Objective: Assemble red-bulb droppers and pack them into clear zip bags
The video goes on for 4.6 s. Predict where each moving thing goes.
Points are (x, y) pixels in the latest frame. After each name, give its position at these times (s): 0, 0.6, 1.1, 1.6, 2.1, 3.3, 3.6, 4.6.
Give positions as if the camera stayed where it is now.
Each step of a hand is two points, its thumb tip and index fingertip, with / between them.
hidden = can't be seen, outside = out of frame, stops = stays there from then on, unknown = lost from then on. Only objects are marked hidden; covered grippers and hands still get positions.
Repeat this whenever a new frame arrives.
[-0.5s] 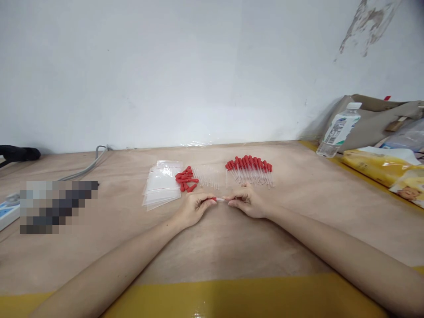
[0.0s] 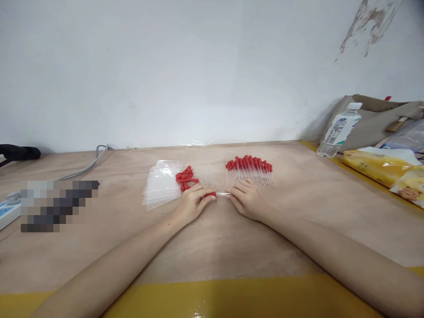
red rubber bulb: (192, 188) (192, 188) (192, 188) (192, 188) (192, 188) (192, 186) (209, 199) (211, 193)
left hand: (215, 197)/(217, 193) (218, 204)/(220, 202) (218, 204)/(221, 202) (217, 209)/(222, 197) (219, 211)/(223, 200) (195, 185)/(192, 186) (210, 196)/(208, 195) (214, 195)/(216, 193)
right hand: (229, 197)/(225, 195) (227, 201)/(222, 203) (223, 201)/(223, 207) (245, 174)/(245, 182) (237, 165)/(243, 171) (235, 192)/(239, 195) (234, 191)/(236, 194) (229, 197)/(222, 195)

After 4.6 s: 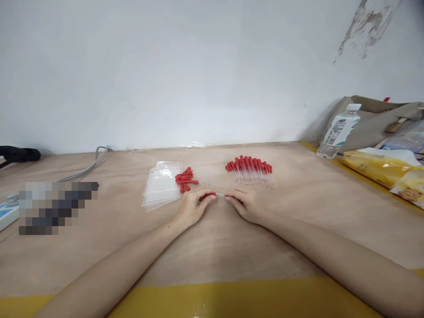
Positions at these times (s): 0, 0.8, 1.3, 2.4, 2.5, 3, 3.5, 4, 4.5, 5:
red rubber bulb: (211, 194) (208, 198) (208, 202) (253, 163) (250, 162) hidden hidden hidden hidden hidden
left hand: (214, 196)/(216, 195) (216, 201)/(217, 196) (216, 204)/(217, 203) (217, 217)/(222, 202) (218, 218)/(223, 204) (217, 217)/(223, 204) (217, 217)/(223, 204) (217, 217)/(223, 204) (217, 217)/(224, 204) (215, 209)/(219, 199)
right hand: (229, 198)/(222, 196) (229, 199)/(224, 196) (228, 201)/(226, 204) (247, 172)/(250, 180) (247, 168)/(250, 176) (241, 170)/(242, 172) (239, 168)/(243, 170) (236, 171)/(240, 174) (230, 172)/(233, 174) (222, 184)/(226, 186)

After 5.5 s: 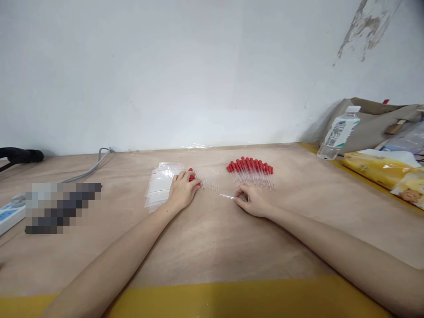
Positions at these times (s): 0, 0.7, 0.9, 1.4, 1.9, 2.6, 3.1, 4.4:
red rubber bulb: (197, 184) (202, 191) (205, 196) (209, 196) (212, 200) (212, 204) (212, 202) (252, 163)
left hand: (198, 184)/(201, 183) (209, 196)/(200, 198) (212, 199)/(204, 191) (215, 200)/(213, 196) (215, 201)/(218, 199) (218, 206)/(219, 206) (217, 204)/(219, 203) (220, 221)/(226, 205)
right hand: (237, 199)/(238, 198) (238, 194)/(235, 193) (235, 196)/(228, 195) (230, 202)/(224, 199) (229, 203)/(223, 203) (231, 202)/(225, 202) (233, 200)/(230, 203) (249, 169)/(251, 176)

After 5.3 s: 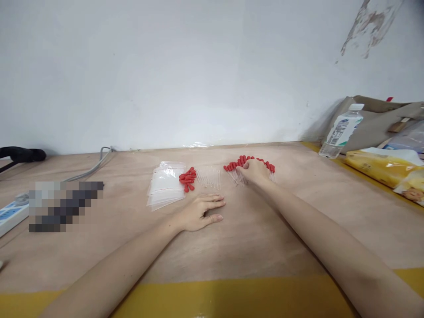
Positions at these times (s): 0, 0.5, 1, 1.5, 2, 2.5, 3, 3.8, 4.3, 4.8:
red rubber bulb: (187, 189) (187, 189) (187, 189) (187, 189) (214, 203) (213, 193) (215, 197) (215, 200) (214, 205) (226, 179)
clear glass dropper tube: hidden (219, 179) (224, 173) (234, 186) (231, 187) (227, 194) (224, 198) (227, 200) (226, 204) (237, 184)
left hand: (222, 219)/(228, 204) (222, 219)/(228, 204) (197, 187)/(191, 188) (195, 185)/(191, 189) (215, 205)/(214, 198) (216, 196)/(216, 194) (217, 198)/(218, 201) (219, 203)/(221, 201) (221, 209)/(224, 206) (218, 205)/(219, 189)
right hand: (239, 168)/(243, 173) (222, 177)/(225, 176) (228, 178)/(230, 179) (242, 190)/(238, 191) (241, 192)/(233, 190) (236, 197)/(229, 196) (232, 201)/(224, 201) (234, 200)/(231, 201) (229, 205)/(229, 209) (243, 185)/(240, 188)

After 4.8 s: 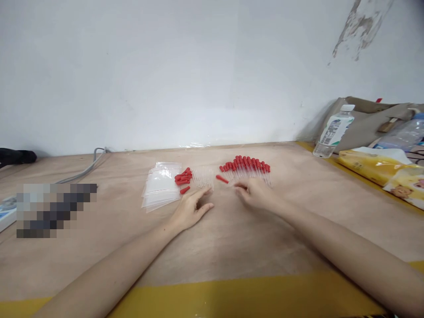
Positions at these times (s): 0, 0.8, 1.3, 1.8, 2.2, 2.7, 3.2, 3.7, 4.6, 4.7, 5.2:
red rubber bulb: (185, 190) (185, 190) (187, 188) (189, 187) (206, 194) (206, 195) (212, 204) (210, 199) (210, 202) (210, 201) (240, 161)
clear glass dropper tube: hidden (214, 180) (214, 183) (219, 180) (226, 190) (219, 196) (221, 203) (223, 197) (221, 202) (221, 200) hidden
left hand: (213, 205)/(215, 190) (218, 215)/(224, 203) (196, 191)/(194, 192) (191, 189)/(189, 188) (207, 195)/(212, 193) (211, 197)/(213, 195) (215, 206)/(218, 207) (214, 201)/(217, 196) (216, 205)/(218, 202) (215, 203)/(218, 200) (218, 216)/(224, 202)
right hand: (239, 185)/(236, 188) (222, 174)/(226, 177) (215, 178)/(218, 177) (218, 175)/(220, 179) (236, 193)/(230, 191) (227, 200)/(220, 199) (228, 204)/(221, 206) (231, 198)/(227, 197) (224, 202)/(222, 205) (224, 200)/(223, 203) (239, 167)/(242, 175)

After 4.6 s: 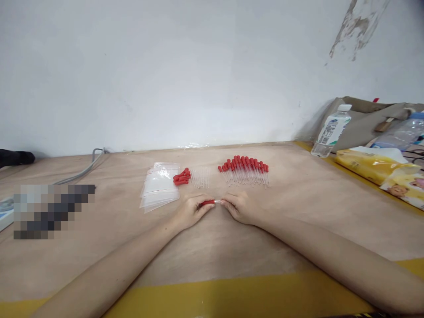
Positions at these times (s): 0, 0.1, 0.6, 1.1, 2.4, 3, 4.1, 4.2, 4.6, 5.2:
red rubber bulb: (208, 202) (207, 201) (238, 161) hidden hidden hidden hidden hidden hidden hidden
red rubber bulb: hidden hidden hidden hidden (179, 181) (179, 182) (207, 195) (208, 195) (211, 201) (208, 199)
clear glass dropper tube: hidden hidden hidden hidden (222, 193) (221, 204) (220, 196) stops
left hand: (214, 205)/(216, 202) (213, 203)/(216, 200) (216, 216)/(222, 202) (216, 216)/(222, 202) (180, 185)/(181, 185) (182, 184)/(181, 181) (210, 197)/(213, 194) (212, 198)/(214, 195) (212, 202)/(215, 203) (212, 202)/(214, 199)
right hand: (221, 202)/(220, 205) (222, 201)/(222, 203) (237, 167)/(240, 175) (225, 168)/(231, 175) (236, 201)/(236, 202) (229, 205)/(230, 205) (230, 198)/(224, 198) (228, 200)/(224, 201) (227, 203)/(223, 206) (229, 199)/(226, 199)

